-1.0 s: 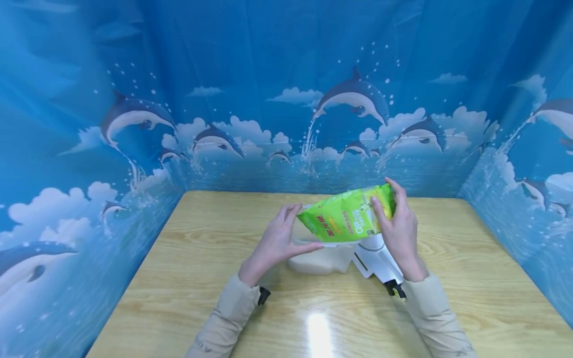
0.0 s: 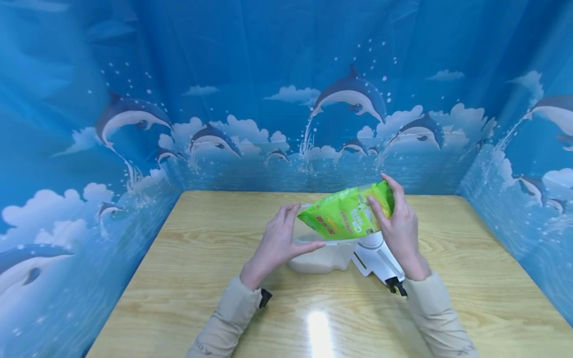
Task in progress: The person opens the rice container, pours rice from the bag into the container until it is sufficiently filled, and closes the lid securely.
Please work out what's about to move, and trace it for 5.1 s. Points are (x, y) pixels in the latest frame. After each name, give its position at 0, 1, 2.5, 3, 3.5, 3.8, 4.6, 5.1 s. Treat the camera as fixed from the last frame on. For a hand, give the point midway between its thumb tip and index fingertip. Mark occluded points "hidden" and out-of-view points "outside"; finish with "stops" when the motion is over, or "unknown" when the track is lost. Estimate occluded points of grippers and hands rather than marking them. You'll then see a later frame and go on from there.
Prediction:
right hand: (377, 187) (372, 189) (379, 187) (377, 185) (368, 175) (364, 173) (367, 173) (361, 172)

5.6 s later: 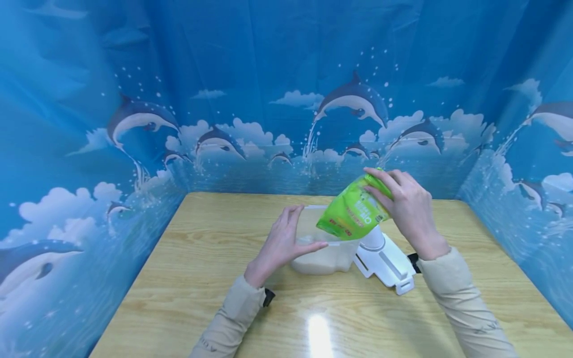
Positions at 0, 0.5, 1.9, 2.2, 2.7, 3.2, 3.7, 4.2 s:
green rice bag: (355, 210) (346, 206) (359, 209) (367, 205) (393, 192) (408, 195) (413, 211) (416, 228)
right hand: (365, 181) (369, 178) (380, 219) (383, 219) (402, 215) (415, 216) (425, 227) (437, 235)

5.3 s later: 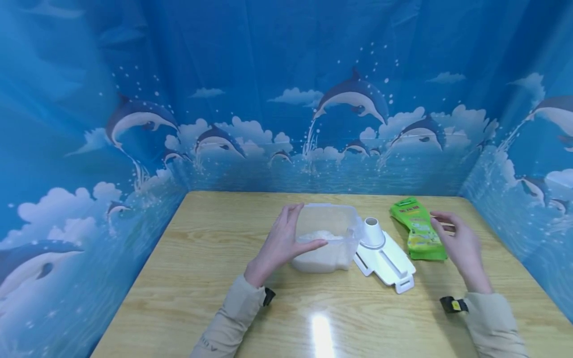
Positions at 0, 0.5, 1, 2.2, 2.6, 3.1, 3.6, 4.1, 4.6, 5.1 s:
white lid with spout: (383, 257) (383, 257) (379, 256) (393, 226) (392, 216) (371, 213) (334, 221) (325, 223) (319, 220) (319, 220)
right hand: (431, 216) (394, 232) (385, 250) (403, 223) (407, 215) (386, 209) (348, 213) (333, 216) (325, 216) (326, 215)

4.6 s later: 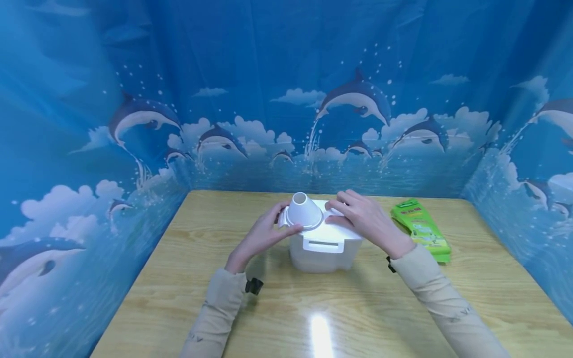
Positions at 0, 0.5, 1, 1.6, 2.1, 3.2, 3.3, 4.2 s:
left hand: (298, 214) (299, 215) (300, 219) (300, 217) (299, 215) (297, 226) stops
right hand: (327, 216) (327, 215) (327, 218) (334, 213) (337, 219) stops

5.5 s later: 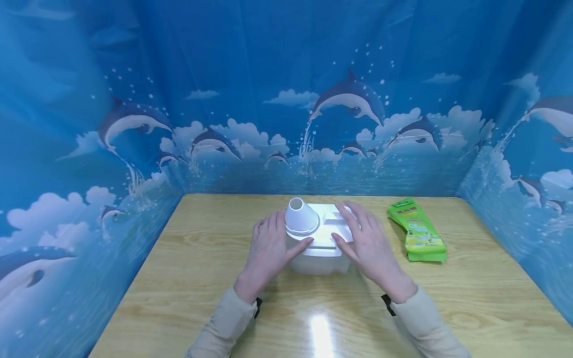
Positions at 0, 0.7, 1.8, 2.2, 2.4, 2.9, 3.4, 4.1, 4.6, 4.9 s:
left hand: (297, 224) (297, 226) (298, 225) (297, 224) (297, 220) (297, 219) (308, 248) (301, 223) (294, 214) (294, 214)
right hand: (335, 219) (355, 233) (351, 222) (350, 224) (350, 229) (353, 239) (354, 218) (347, 235) (338, 237) (334, 225)

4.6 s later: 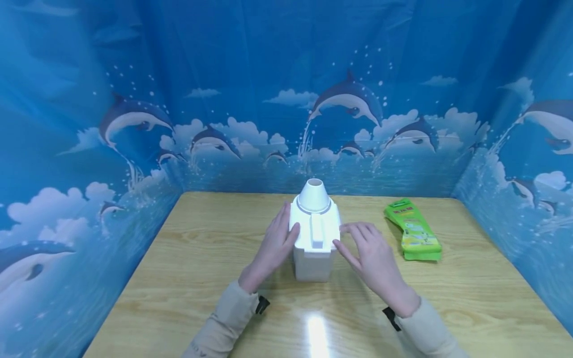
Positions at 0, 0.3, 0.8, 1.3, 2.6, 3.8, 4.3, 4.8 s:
left hand: (292, 212) (293, 212) (297, 215) (296, 230) (297, 231) (300, 219) stops
right hand: (336, 235) (332, 223) (335, 223) (335, 223) (335, 223) (332, 222) (339, 228) (340, 236)

